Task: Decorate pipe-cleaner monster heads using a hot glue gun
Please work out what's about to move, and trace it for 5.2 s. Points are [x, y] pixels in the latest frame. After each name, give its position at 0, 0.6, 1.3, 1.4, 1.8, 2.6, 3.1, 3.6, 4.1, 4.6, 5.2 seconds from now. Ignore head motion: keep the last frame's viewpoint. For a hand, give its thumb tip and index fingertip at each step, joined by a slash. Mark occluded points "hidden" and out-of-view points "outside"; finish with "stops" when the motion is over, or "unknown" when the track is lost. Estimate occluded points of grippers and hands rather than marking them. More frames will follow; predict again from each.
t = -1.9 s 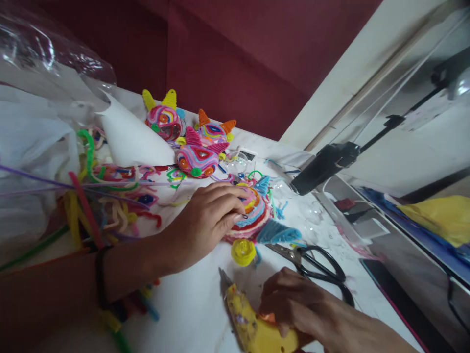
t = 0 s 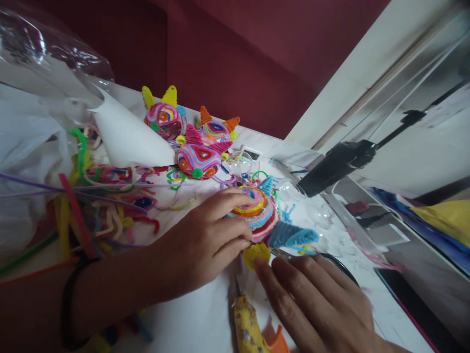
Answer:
striped pipe-cleaner monster head with blue ears: [259, 215] [260, 217] [261, 214] [261, 214] [259, 213] [251, 209] [252, 213] [247, 208] [248, 210] [246, 217] [239, 220]
left hand: [246, 236]/[253, 244] [246, 239]/[247, 246] [243, 240]/[247, 245] [244, 241]/[246, 246] [246, 237]/[248, 246] [245, 234]/[248, 240] [246, 227]/[251, 233] [248, 224]/[252, 229] [244, 224]/[244, 228] [234, 210]/[238, 218] [235, 217]/[231, 220]
right hand: [266, 283]/[257, 268] [279, 284]/[259, 270] [285, 288]/[265, 270] [287, 290]/[272, 284] [294, 252]/[282, 251] [257, 237]/[257, 253] [261, 227]/[254, 229] [248, 225]/[254, 239] [256, 211]/[257, 223] [249, 201]/[253, 213] [240, 211]/[246, 220]

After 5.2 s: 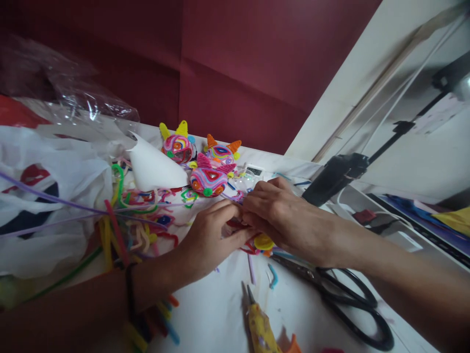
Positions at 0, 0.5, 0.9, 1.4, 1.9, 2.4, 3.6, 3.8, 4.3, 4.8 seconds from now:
striped pipe-cleaner monster head with blue ears: [247, 230] [249, 234] [250, 231] [257, 225] [258, 224] [258, 223] stops
left hand: [243, 228]/[240, 231] [241, 218]/[243, 229] [243, 218]/[247, 228] [246, 226]/[251, 234] [252, 235]/[259, 237] [252, 231]/[259, 238] [259, 228]/[257, 242] [256, 229]/[257, 244] stops
right hand: [247, 223]/[253, 230] [245, 216]/[255, 225] [249, 210]/[259, 220] [261, 210]/[255, 215] [262, 214]/[256, 218] [260, 212]/[255, 217] [259, 210]/[258, 219] [259, 210]/[260, 219] [257, 208]/[258, 216] [258, 207]/[256, 214]

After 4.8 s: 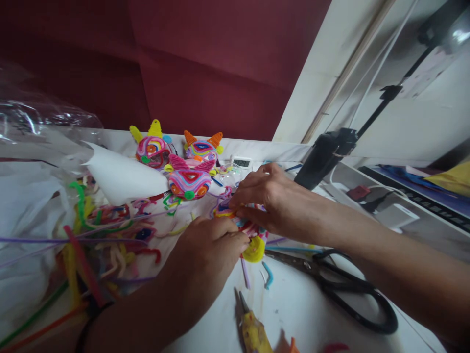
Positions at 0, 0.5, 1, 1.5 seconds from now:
left hand: [234, 237]/[240, 254] [234, 239]/[249, 243] [222, 222]/[226, 214] [224, 222]/[228, 211]
right hand: [239, 208]/[238, 217] [243, 209]/[238, 217] [243, 209]/[236, 216] [310, 271]/[283, 267]

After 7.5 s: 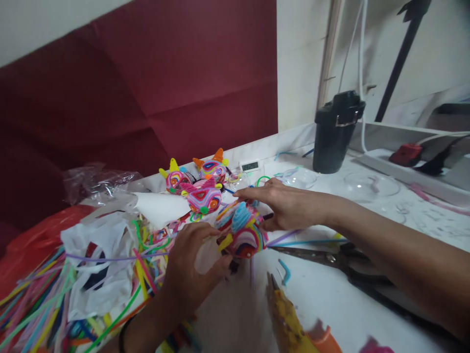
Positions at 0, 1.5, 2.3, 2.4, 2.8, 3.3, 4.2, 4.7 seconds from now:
striped pipe-cleaner monster head with blue ears: [242, 231] [236, 238] [234, 239] stops
yellow pipe-cleaner spiral: [225, 242] [213, 245] [209, 249] stops
left hand: [223, 250]/[219, 235] [216, 247]/[220, 247] [213, 250]/[216, 250] [213, 249]/[217, 250] [211, 250]/[215, 248] [213, 249]/[213, 246] [210, 252]/[210, 242] [214, 250]/[213, 246]
right hand: [262, 224]/[233, 195] [250, 231]/[225, 204] [249, 232]/[220, 207] stops

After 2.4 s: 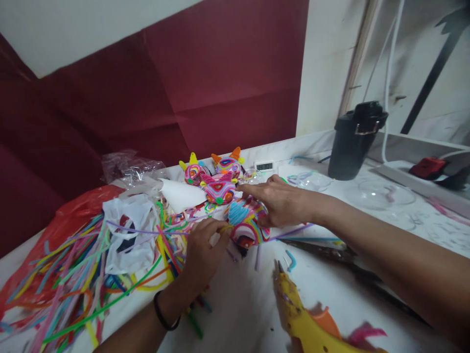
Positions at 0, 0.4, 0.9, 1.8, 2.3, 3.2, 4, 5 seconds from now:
left hand: [229, 229]/[232, 231] [228, 229]/[230, 229] [229, 230]/[229, 227] [226, 231]/[227, 223] [230, 230]/[229, 227] [228, 228]/[229, 231] [230, 230]/[226, 225] [233, 230]/[219, 207]

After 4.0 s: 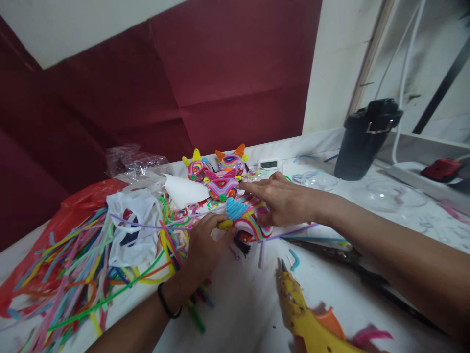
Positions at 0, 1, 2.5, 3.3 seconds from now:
left hand: [234, 227]/[230, 221] [237, 227]/[222, 203] [189, 231]/[194, 224] [201, 264]/[203, 265]
right hand: [259, 217]/[239, 196] [258, 213]/[237, 187] [327, 150]/[315, 148] [321, 170]/[307, 170]

